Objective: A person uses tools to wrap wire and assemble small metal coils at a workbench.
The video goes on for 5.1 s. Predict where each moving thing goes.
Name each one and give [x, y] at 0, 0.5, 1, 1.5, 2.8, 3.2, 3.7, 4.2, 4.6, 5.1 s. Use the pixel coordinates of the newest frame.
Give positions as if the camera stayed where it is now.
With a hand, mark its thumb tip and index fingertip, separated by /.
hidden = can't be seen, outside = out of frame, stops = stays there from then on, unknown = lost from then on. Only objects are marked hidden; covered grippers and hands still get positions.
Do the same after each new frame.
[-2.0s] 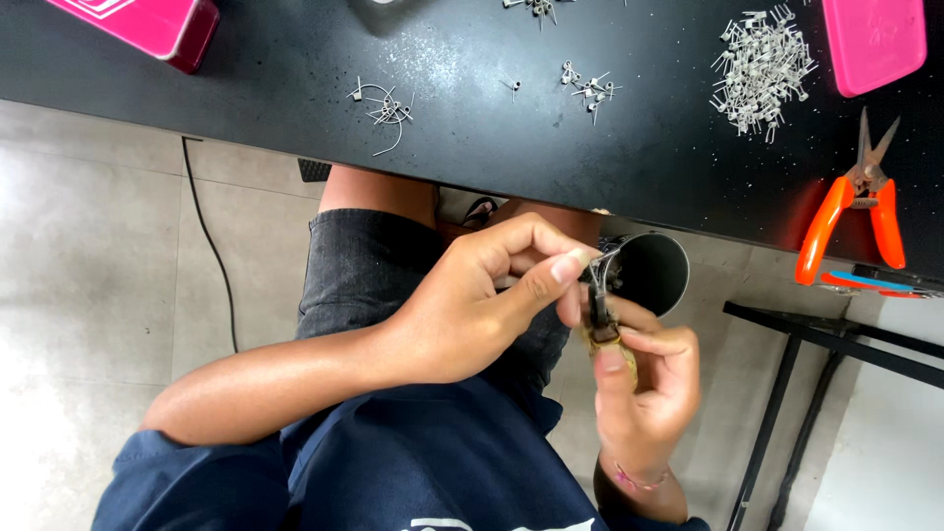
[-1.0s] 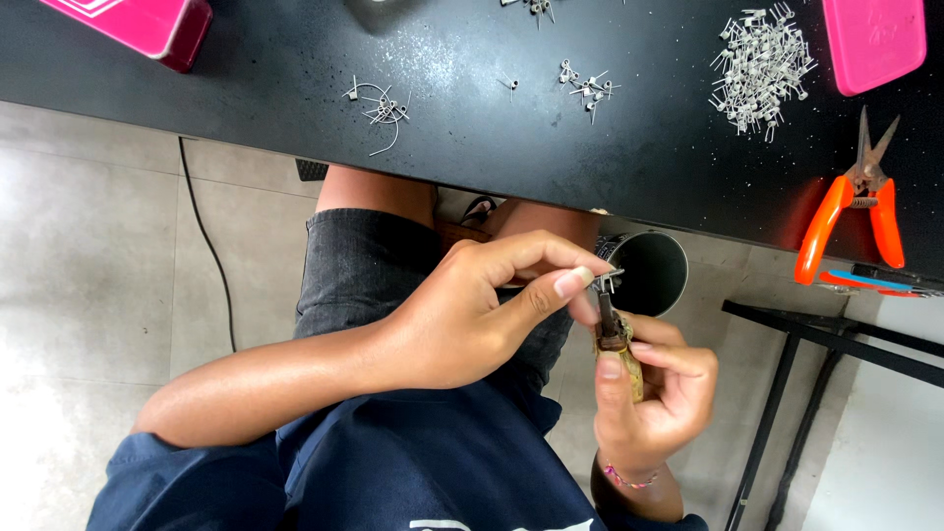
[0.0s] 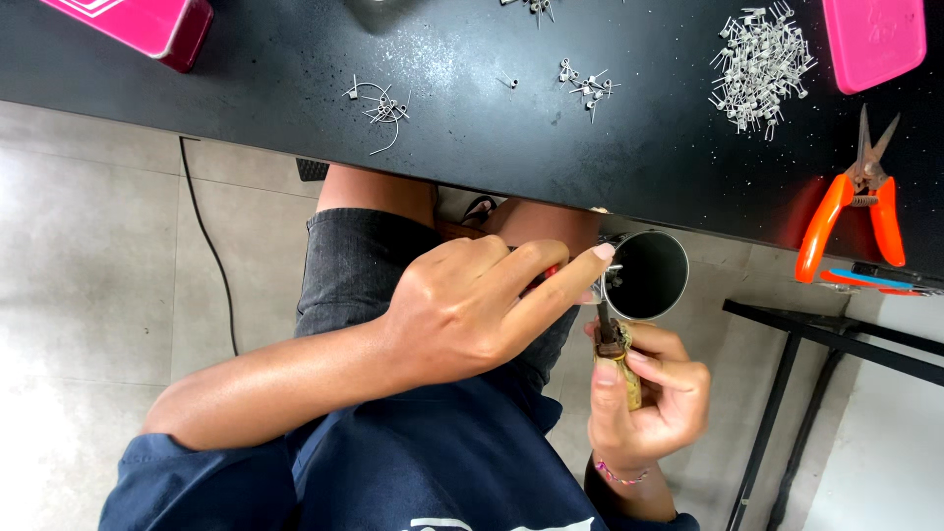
red-handled winding rod: [558, 271] [565, 267] [575, 295] [552, 300] [573, 288] [587, 286] [570, 289] [548, 284] [571, 285] [591, 288]
small metal wire coil: [605, 271] [598, 273] [593, 299] [603, 298] [589, 285] [594, 285] [586, 287] [589, 282] [586, 282] [589, 290]
left hand: [550, 267]/[599, 251] [577, 273]/[592, 257] [562, 276]/[593, 299] [577, 312]/[596, 283] [562, 293]/[583, 273] [575, 302]/[575, 262] [560, 298]/[581, 272] [558, 293]/[579, 271] [558, 278]/[587, 280] [568, 295]/[593, 274]
right hand: [607, 368]/[639, 368] [612, 369]/[639, 374] [610, 364]/[640, 360] [614, 371]/[641, 364] [601, 355]/[630, 350] [604, 353]/[632, 350] [598, 350]/[627, 351] [598, 354]/[626, 352] [599, 350]/[626, 350] [601, 364]/[628, 362]

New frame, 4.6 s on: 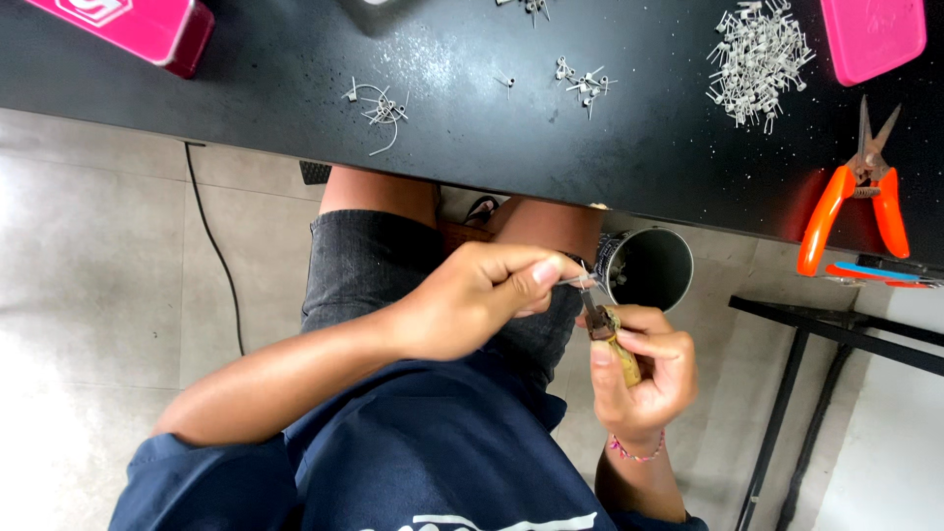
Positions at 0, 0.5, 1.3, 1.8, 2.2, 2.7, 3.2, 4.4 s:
yellow-handled pliers: [603, 332] [606, 342] [608, 354] [615, 372] [618, 372] [609, 418] [600, 416] [599, 393]
red-handled winding rod: [569, 282] [589, 284] [523, 285] [545, 305] [518, 323] [552, 408] [547, 411] [539, 404]
small metal wire coil: [586, 279] [587, 286] [587, 291] [595, 309] [591, 336] [544, 405] [537, 404] [534, 397]
left hand: [556, 275]/[586, 277] [566, 291]/[590, 270] [574, 287]/[573, 285] [566, 290]/[574, 305] [567, 341]/[575, 327] [534, 388]/[543, 385] [527, 386]/[533, 389] [520, 379]/[527, 378]
right hand: [599, 345]/[626, 346] [602, 359]/[629, 358] [609, 367]/[633, 366] [624, 383]/[643, 378] [634, 389]/[642, 375] [625, 449]/[635, 410] [580, 433]/[596, 417] [570, 428]/[601, 406]

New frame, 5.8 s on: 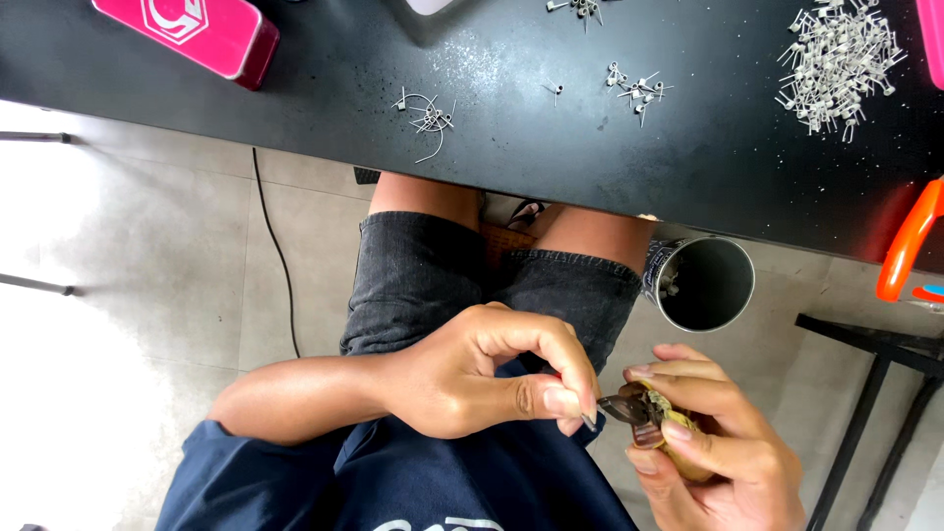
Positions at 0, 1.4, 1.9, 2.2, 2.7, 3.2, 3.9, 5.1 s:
yellow-handled pliers: [653, 417] [636, 404] [635, 399] [631, 392] [630, 392] [624, 391] [631, 396] [605, 506]
red-handled winding rod: [587, 420] [537, 337] [551, 325] [555, 319] [554, 323] [555, 324] [553, 331] [525, 389]
small metal wire coil: [590, 413] [630, 359] [623, 340] hidden hidden hidden hidden hidden
left hand: [573, 400]/[583, 409] [607, 358]/[607, 357] [609, 331]/[601, 337] [614, 328]/[609, 333] [619, 324]/[608, 332] [624, 321]/[606, 330] [619, 332]/[605, 345] [551, 459]/[530, 427]
right hand: [652, 453]/[677, 430] [632, 426]/[669, 413] [630, 420]/[668, 405] [626, 415]/[662, 402] [624, 415]/[659, 403] [624, 415]/[660, 402] [648, 417]/[672, 395] [560, 480]/[612, 518]

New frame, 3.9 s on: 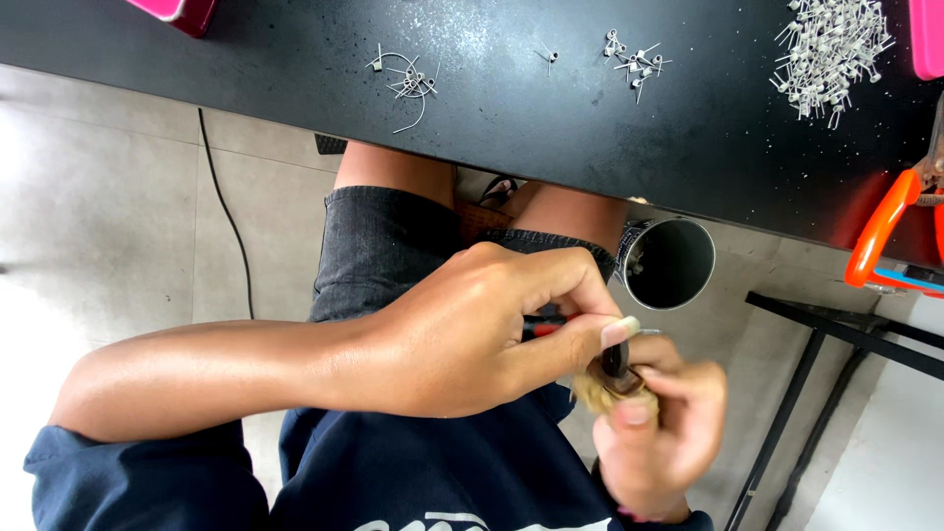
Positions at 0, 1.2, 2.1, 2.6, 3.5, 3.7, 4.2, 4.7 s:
yellow-handled pliers: [617, 386] [600, 498] [630, 466] [635, 476] [649, 458] [645, 455] [636, 418] [536, 315]
red-handled winding rod: [549, 327] [517, 388] [535, 380] [552, 380] [548, 379] [548, 377] [545, 346] [607, 170]
left hand: [623, 330]/[604, 342] [548, 464]/[520, 427] [563, 439]/[588, 434] [579, 436]/[608, 441] [576, 430]/[591, 430] [573, 431]/[582, 433] [584, 405]/[597, 404] [584, 153]/[589, 166]
right hand: [634, 408]/[656, 384] [550, 478]/[609, 522] [593, 467]/[650, 486] [578, 452]/[632, 464] [599, 447]/[645, 439] [590, 444]/[640, 439] [637, 453]/[639, 401] [526, 317]/[535, 296]

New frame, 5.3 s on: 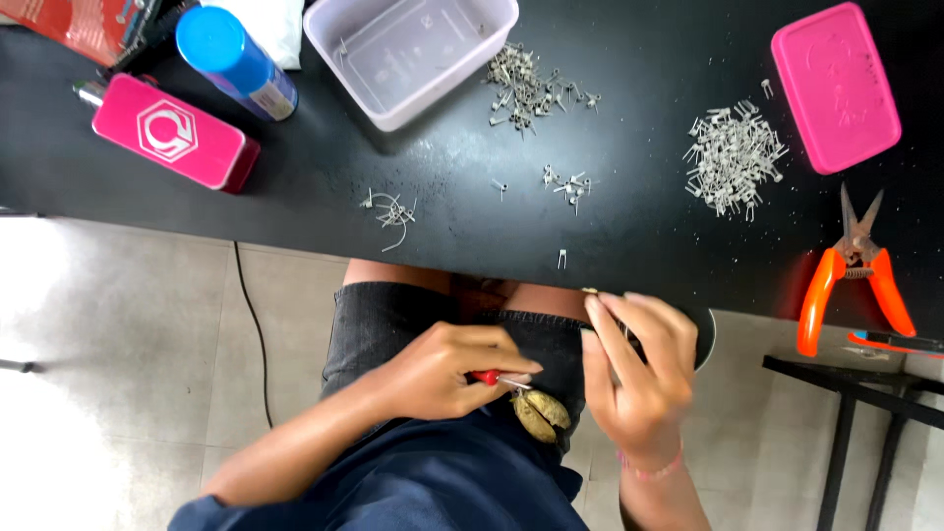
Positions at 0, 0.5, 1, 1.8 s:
red-handled winding rod: [488, 378] [485, 365] [496, 374] [505, 391]
small metal wire coil: [562, 258] [562, 258] [562, 258] [615, 381]
left hand: [517, 380]/[539, 370] [511, 366]/[530, 358] [521, 375]/[544, 368] [525, 386]/[553, 384]
right hand: [593, 332]/[586, 306] [567, 288]/[559, 268] [586, 269]/[575, 250] [610, 377]/[634, 388]

